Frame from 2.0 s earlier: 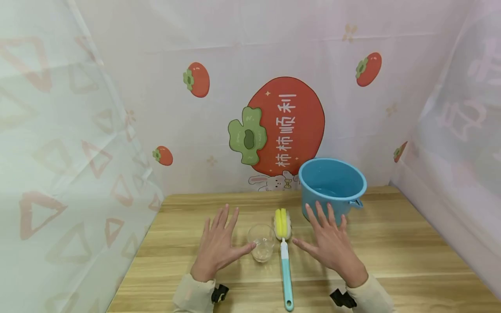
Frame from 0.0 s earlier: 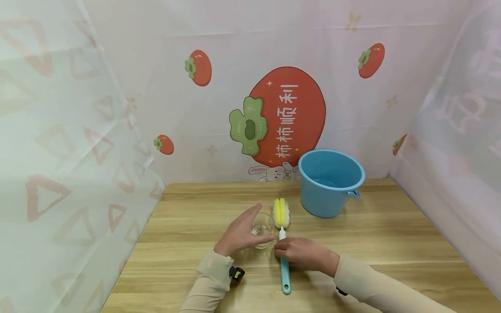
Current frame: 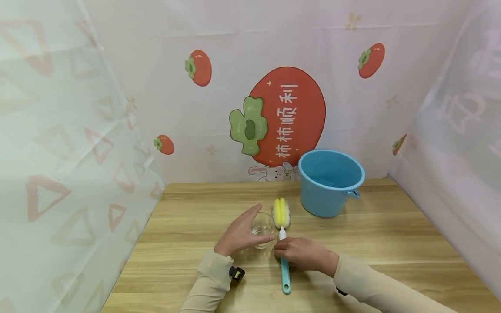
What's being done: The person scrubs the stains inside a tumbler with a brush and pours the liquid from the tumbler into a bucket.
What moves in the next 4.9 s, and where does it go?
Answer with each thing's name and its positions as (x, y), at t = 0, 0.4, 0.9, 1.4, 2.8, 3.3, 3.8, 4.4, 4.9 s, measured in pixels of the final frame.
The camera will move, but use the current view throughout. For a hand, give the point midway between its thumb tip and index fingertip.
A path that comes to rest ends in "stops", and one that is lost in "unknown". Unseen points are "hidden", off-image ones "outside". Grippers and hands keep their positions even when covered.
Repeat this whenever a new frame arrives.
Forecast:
yellow sponge brush with teal handle: (283, 240) (282, 240) (285, 229) (290, 196) (283, 166) (267, 188) (266, 198) (262, 209) (265, 198)
left hand: (264, 220) (265, 222) (265, 223) (265, 223) (265, 225) (266, 230) (266, 230) (265, 224) (267, 230)
right hand: (277, 260) (278, 258) (279, 239) (283, 197) (274, 153) (257, 175) (256, 187) (253, 203) (256, 188)

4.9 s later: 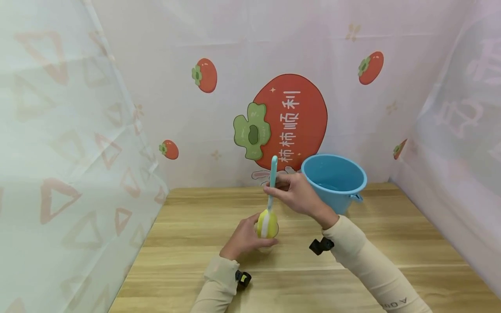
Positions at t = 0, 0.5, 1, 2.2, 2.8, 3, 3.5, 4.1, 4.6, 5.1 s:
yellow sponge brush with teal handle: (270, 200) (267, 201) (264, 212) (264, 208) (266, 199) (264, 206) (269, 197) (266, 202) (267, 203) (268, 198)
right hand: (261, 191) (258, 193) (254, 207) (254, 201) (258, 191) (255, 199) (259, 189) (257, 193) (257, 194) (260, 188)

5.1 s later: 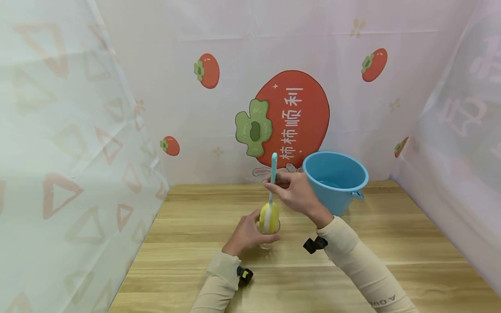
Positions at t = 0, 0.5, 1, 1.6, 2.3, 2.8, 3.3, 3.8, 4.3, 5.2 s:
yellow sponge brush with teal handle: (271, 196) (270, 205) (274, 194) (272, 202) (273, 192) (268, 209) (269, 192) (267, 207) (268, 195) (266, 198)
right hand: (262, 185) (260, 199) (265, 185) (263, 197) (262, 185) (259, 203) (259, 186) (258, 202) (258, 187) (256, 190)

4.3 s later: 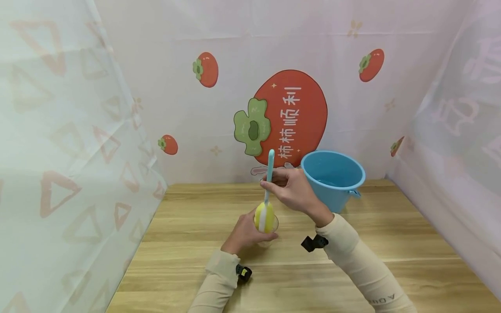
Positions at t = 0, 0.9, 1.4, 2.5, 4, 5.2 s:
yellow sponge brush with teal handle: (267, 193) (265, 196) (264, 200) (263, 203) (267, 190) (269, 189)
right hand: (257, 185) (255, 188) (254, 193) (253, 195) (257, 182) (259, 180)

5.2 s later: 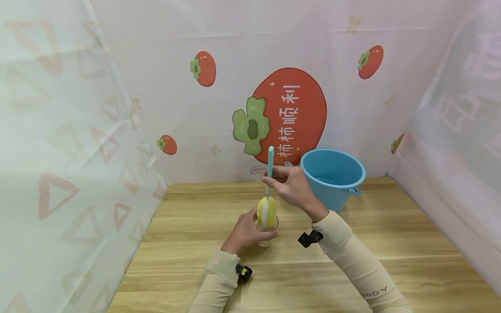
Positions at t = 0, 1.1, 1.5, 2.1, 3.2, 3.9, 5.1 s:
yellow sponge brush with teal handle: (268, 189) (271, 190) (269, 204) (270, 194) (270, 190) (269, 201) (268, 197)
right hand: (258, 180) (262, 181) (260, 198) (259, 187) (261, 183) (260, 196) (258, 191)

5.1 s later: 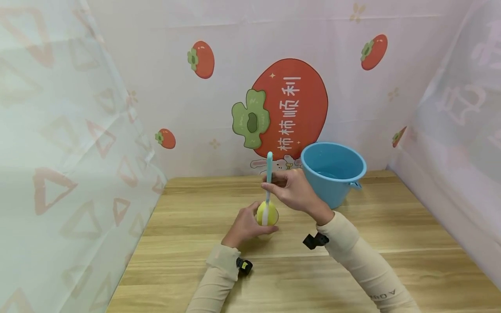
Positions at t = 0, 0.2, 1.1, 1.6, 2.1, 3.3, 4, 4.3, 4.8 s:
right hand: (258, 186) (258, 182) (258, 179) (254, 196) (255, 176) (256, 179) (255, 182) (257, 178) (255, 189)

